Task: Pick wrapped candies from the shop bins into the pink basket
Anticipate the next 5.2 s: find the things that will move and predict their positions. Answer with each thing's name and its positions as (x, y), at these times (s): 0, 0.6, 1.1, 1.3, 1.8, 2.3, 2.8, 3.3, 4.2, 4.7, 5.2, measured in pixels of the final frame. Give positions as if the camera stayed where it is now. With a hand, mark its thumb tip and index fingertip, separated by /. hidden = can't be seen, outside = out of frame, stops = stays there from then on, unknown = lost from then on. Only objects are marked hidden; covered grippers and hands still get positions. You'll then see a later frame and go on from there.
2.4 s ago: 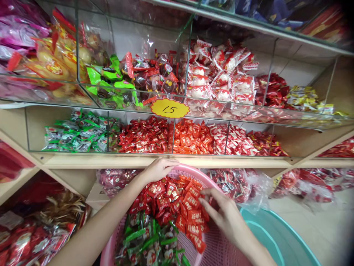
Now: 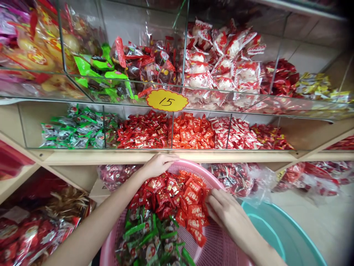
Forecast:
orange wrapped candy: hidden hidden hidden hidden hidden hidden (192, 137) (195, 139) (195, 196) hidden hidden
left hand: (173, 162)/(182, 160) (173, 162)/(182, 160) (173, 162)/(182, 161) (173, 161)/(182, 160) (172, 163)/(182, 160) (172, 162)/(182, 160) (171, 162)/(181, 160) (172, 162)/(182, 160) (172, 162)/(181, 160) (173, 163)/(181, 159) (147, 176)/(154, 168)
right hand: (208, 203)/(211, 210) (206, 207)/(208, 214) (204, 196)/(205, 202) (211, 189)/(210, 190) (200, 141)/(198, 140) (199, 142)/(191, 142) (198, 142)/(192, 140) (195, 145)/(197, 138) (202, 204)/(192, 188) (236, 223)/(239, 204) (244, 238)/(246, 217)

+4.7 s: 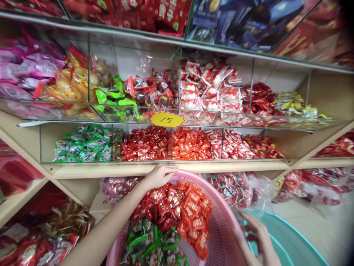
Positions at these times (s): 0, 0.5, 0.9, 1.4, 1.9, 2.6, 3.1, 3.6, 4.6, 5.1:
pink plastic basket: (177, 229) (180, 240) outside (180, 252) (185, 230) (174, 236) (177, 239) (178, 230) (178, 233) (177, 234)
orange wrapped candy: hidden hidden hidden hidden hidden hidden hidden hidden (198, 153) (181, 192)
left hand: (174, 173)/(181, 170) (151, 186)/(158, 178) (116, 210)/(122, 193) (103, 252)/(110, 228) (124, 230)/(123, 215) (166, 183)/(158, 192) (167, 179)/(164, 190) (160, 181)/(163, 192) (157, 179)/(161, 193) (156, 179)/(161, 193)
right hand: (235, 231)/(237, 212) (244, 247)/(247, 227) (248, 253)/(247, 227) (236, 221)/(230, 201) (237, 209)/(230, 193) (224, 213)/(216, 197) (217, 203)/(211, 187) (212, 169)/(209, 161) (193, 159)/(197, 157) (179, 196)/(181, 191)

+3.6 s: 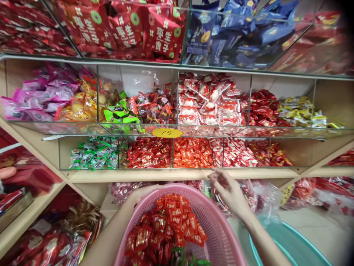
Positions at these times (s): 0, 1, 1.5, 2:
orange wrapped candy: hidden (198, 162) (182, 199) hidden
right hand: (211, 179)/(209, 170) (193, 168)/(198, 166) (180, 203)/(182, 198) (183, 184)/(183, 179)

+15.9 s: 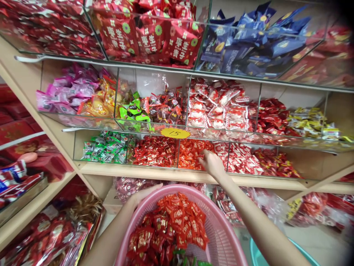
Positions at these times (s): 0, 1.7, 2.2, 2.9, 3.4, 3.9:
orange wrapped candy: (201, 156) (204, 179) (196, 204) hidden hidden hidden
right hand: (200, 159)/(200, 156) (206, 181)/(208, 179) (200, 205)/(197, 203) (203, 161)/(204, 156) (202, 159)/(204, 157) (204, 162)/(206, 158)

